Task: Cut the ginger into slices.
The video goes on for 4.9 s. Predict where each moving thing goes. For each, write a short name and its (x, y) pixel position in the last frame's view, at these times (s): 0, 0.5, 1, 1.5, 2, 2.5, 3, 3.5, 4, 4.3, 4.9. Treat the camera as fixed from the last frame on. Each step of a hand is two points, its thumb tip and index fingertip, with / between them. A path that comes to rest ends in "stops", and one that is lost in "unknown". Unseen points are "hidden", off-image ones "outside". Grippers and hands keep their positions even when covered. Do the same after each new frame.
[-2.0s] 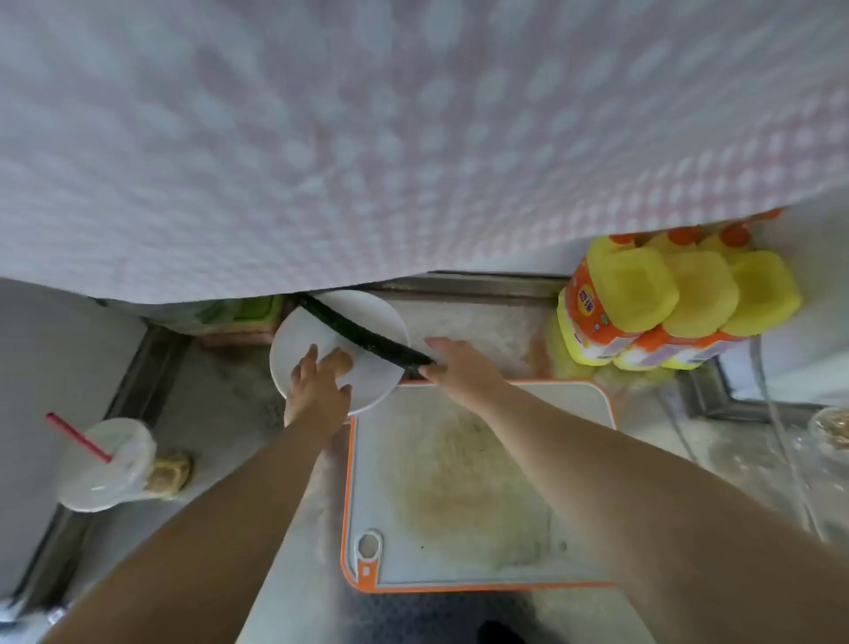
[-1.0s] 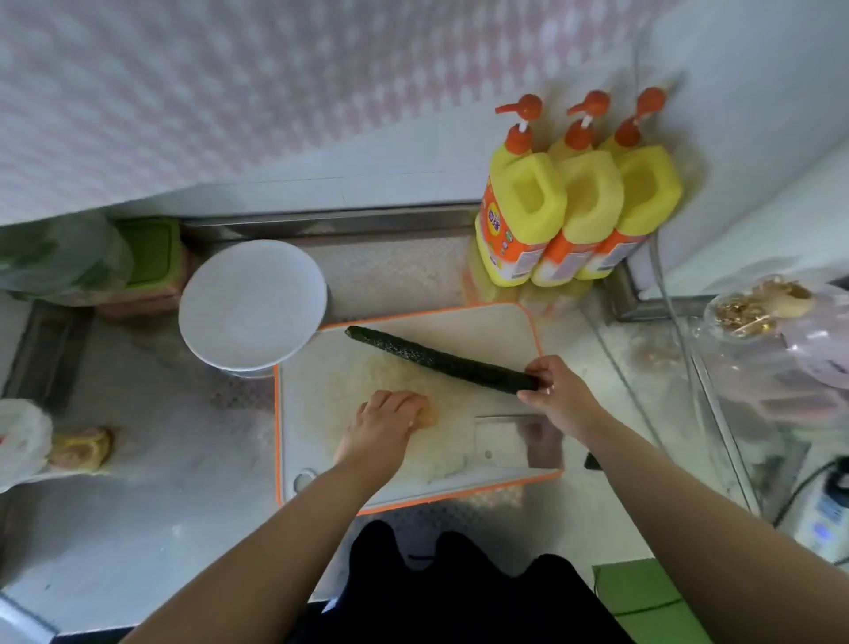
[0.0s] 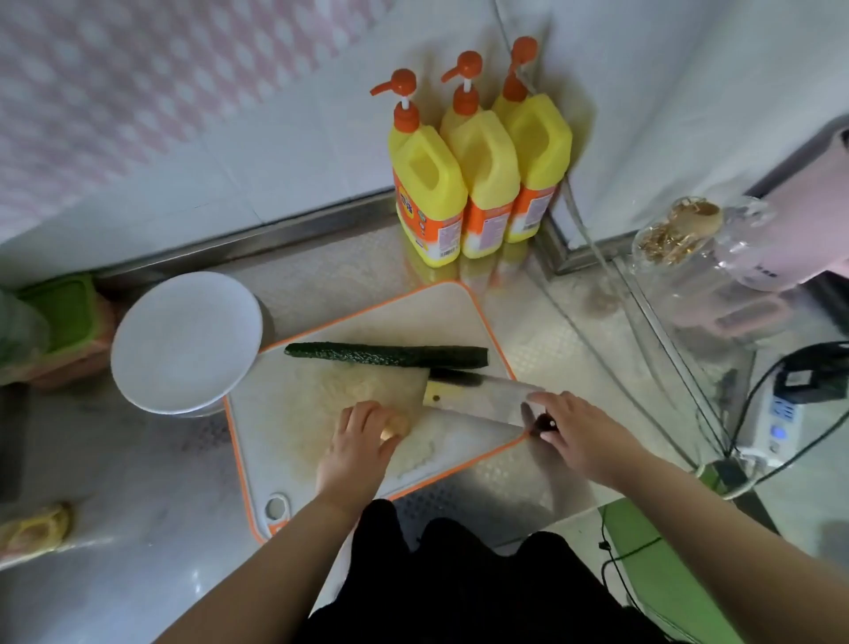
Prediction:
steel cleaver with black handle: (483, 398) (410, 415) (405, 402) (385, 416) (378, 404) (379, 414) (378, 402) (382, 411) (371, 410) (377, 399) (376, 414)
left hand: (398, 434)/(390, 418) (385, 429)/(388, 429) (382, 431)/(385, 431) (389, 430)/(386, 430) (387, 428)/(388, 429) (387, 429)/(389, 432) (384, 431)/(391, 432) (384, 430)/(389, 433) (386, 431)/(389, 433) (379, 431)/(384, 433) (384, 439)/(383, 435)
right hand: (541, 429)/(529, 399) (450, 424)/(452, 413) (448, 443)/(446, 436) (446, 447)/(441, 441) (447, 442)/(435, 439) (445, 446)/(438, 447) (443, 443)/(430, 442) (431, 439)/(431, 444) (439, 444)/(430, 442) (417, 426)/(425, 436) (437, 448)/(432, 444)

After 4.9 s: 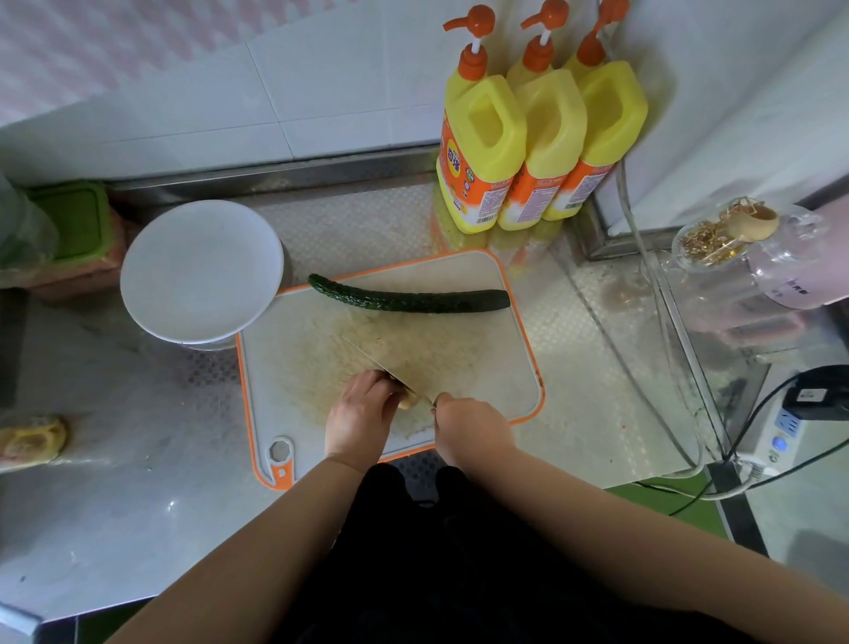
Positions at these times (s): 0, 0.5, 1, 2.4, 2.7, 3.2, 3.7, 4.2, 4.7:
steel cleaver with black handle: (394, 373) (389, 366) (404, 380) (422, 376) (433, 358) (466, 349) (473, 352) stops
left hand: (397, 400)/(397, 396) (397, 392)/(398, 395) (387, 365)/(384, 360) (437, 301)/(437, 303) (401, 338)/(397, 324) (422, 382)/(423, 362) (419, 367)/(423, 364) (431, 386)/(431, 365) (427, 368)/(429, 368)
right hand: (452, 415)/(446, 410) (441, 403)/(434, 404) (442, 402)/(441, 396) (448, 397)/(460, 392) (463, 400)/(475, 400) (489, 396)/(499, 398) (496, 398)/(507, 402) stops

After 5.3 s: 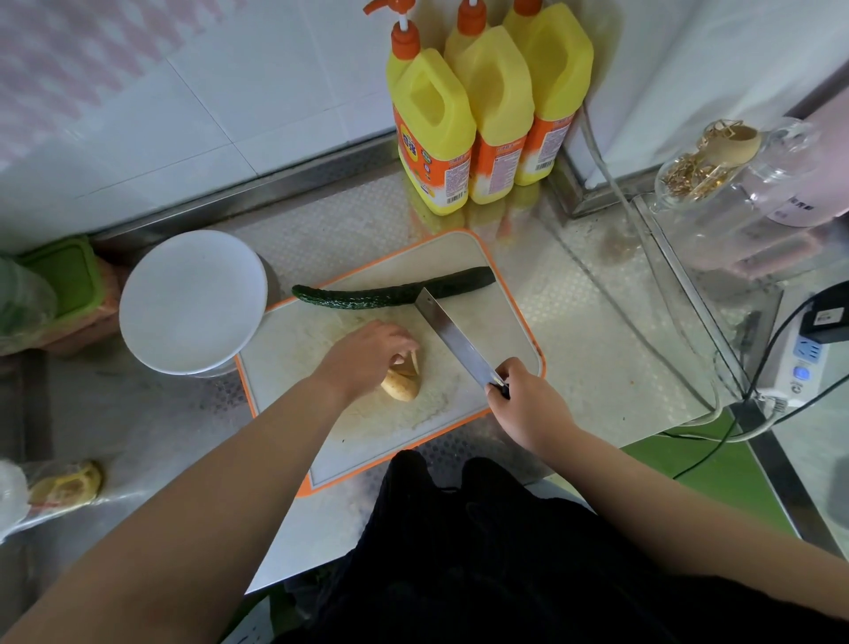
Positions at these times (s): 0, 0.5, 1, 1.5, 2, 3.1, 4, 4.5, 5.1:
steel cleaver with black handle: (456, 340) (457, 339) (462, 335) (459, 337) (445, 343) (406, 378) (395, 363) (393, 373) (387, 362)
left hand: (396, 353)/(416, 343) (409, 359)/(402, 350) (419, 348)/(426, 329) (399, 346)/(397, 342) (394, 358)/(394, 359) (396, 387)/(401, 389) stops
right hand: (490, 384)/(502, 383) (491, 383)/(503, 381) (494, 380)/(505, 382) (492, 381)/(504, 381) (483, 383)/(491, 377) (457, 406)/(458, 402) (434, 390)/(444, 395) (442, 402)/(443, 399) (427, 388)/(436, 389)

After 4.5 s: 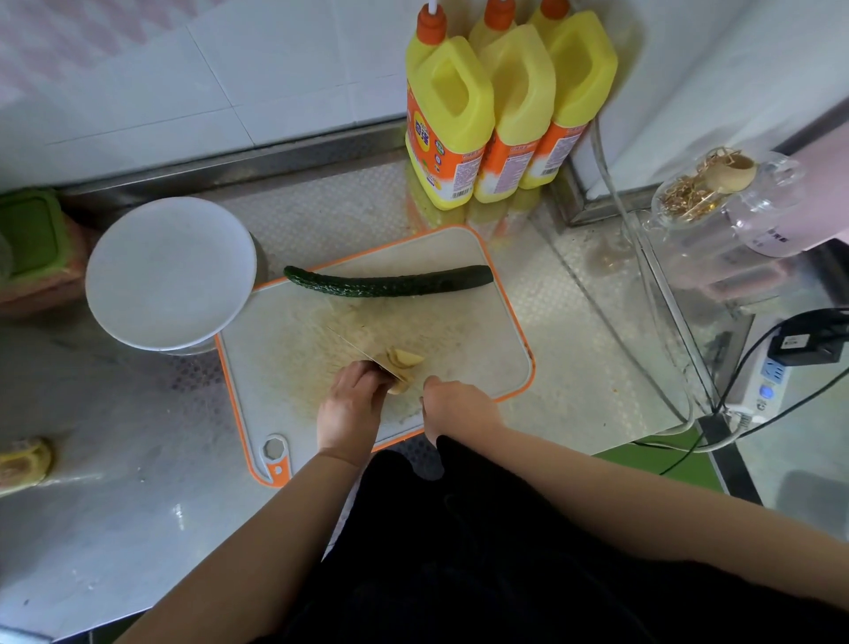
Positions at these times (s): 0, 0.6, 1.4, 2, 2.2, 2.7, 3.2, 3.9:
steel cleaver with black handle: (386, 365) (380, 353) (370, 353) (374, 362) (368, 355) (368, 358) (392, 376) (395, 378)
left hand: (386, 382)/(385, 384) (384, 380)/(384, 382) (383, 381)/(386, 383) (383, 379)/(384, 381) (382, 381)/(385, 383) (375, 375)/(374, 369) (409, 370)/(398, 368) (416, 356)/(391, 364)
right hand: (435, 398)/(435, 395) (420, 383)/(428, 385) (417, 385)/(421, 392) (428, 399)/(432, 392) (424, 395)/(425, 393) (427, 395)/(421, 391) (424, 396)/(422, 392) (420, 393)/(425, 379)

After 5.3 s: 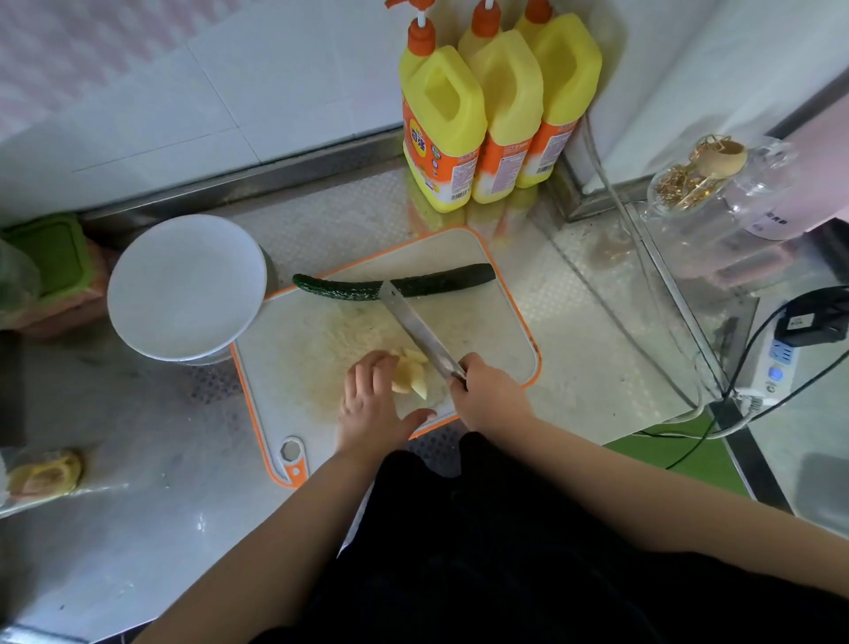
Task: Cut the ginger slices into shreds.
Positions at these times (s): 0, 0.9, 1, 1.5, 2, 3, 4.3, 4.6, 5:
steel cleaver with black handle: (421, 331) (436, 324) (435, 324) (400, 363) (392, 367) (387, 360) (385, 354) (374, 356) (368, 358)
left hand: (431, 423)/(395, 366) (431, 368)/(413, 343) (434, 372)/(411, 341) (389, 383)/(389, 384) stops
right hand: (451, 374)/(462, 376) (467, 364)/(476, 369) (465, 364)/(474, 368) (439, 392)/(451, 392) (441, 402)/(449, 403) (428, 393)/(436, 397) (421, 384)/(431, 389) (424, 393)/(429, 394) (424, 396)/(426, 396)

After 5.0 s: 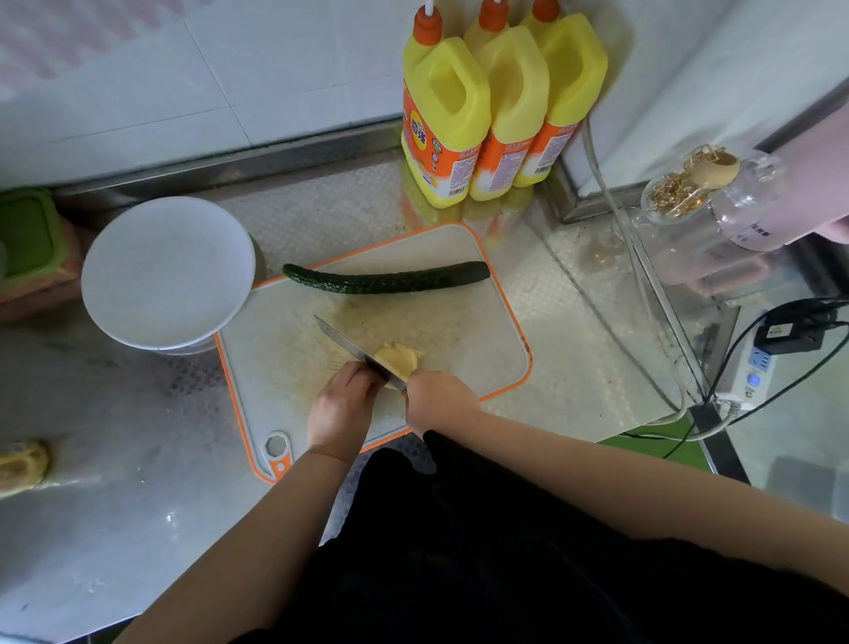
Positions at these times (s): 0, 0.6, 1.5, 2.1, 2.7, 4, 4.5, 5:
pale yellow ginger: (397, 361) (400, 360) (408, 367) (404, 372) stops
steel cleaver with black handle: (359, 353) (366, 344) (315, 350) (452, 300) (441, 313) (416, 337) (400, 338) (397, 330)
left hand: (376, 378)/(379, 379) (379, 380)/(380, 380) (414, 356)/(386, 381) (393, 397)/(416, 334) (401, 382)/(416, 348) (405, 364)/(404, 370) (404, 370)/(406, 369) (400, 363)/(402, 370)
right hand: (416, 393)/(417, 393) (403, 383)/(410, 387) (422, 401)/(419, 372) (476, 350)/(492, 358) (470, 359)/(486, 367) (457, 365)/(467, 367) (456, 365)/(457, 365) (438, 360)/(449, 368)

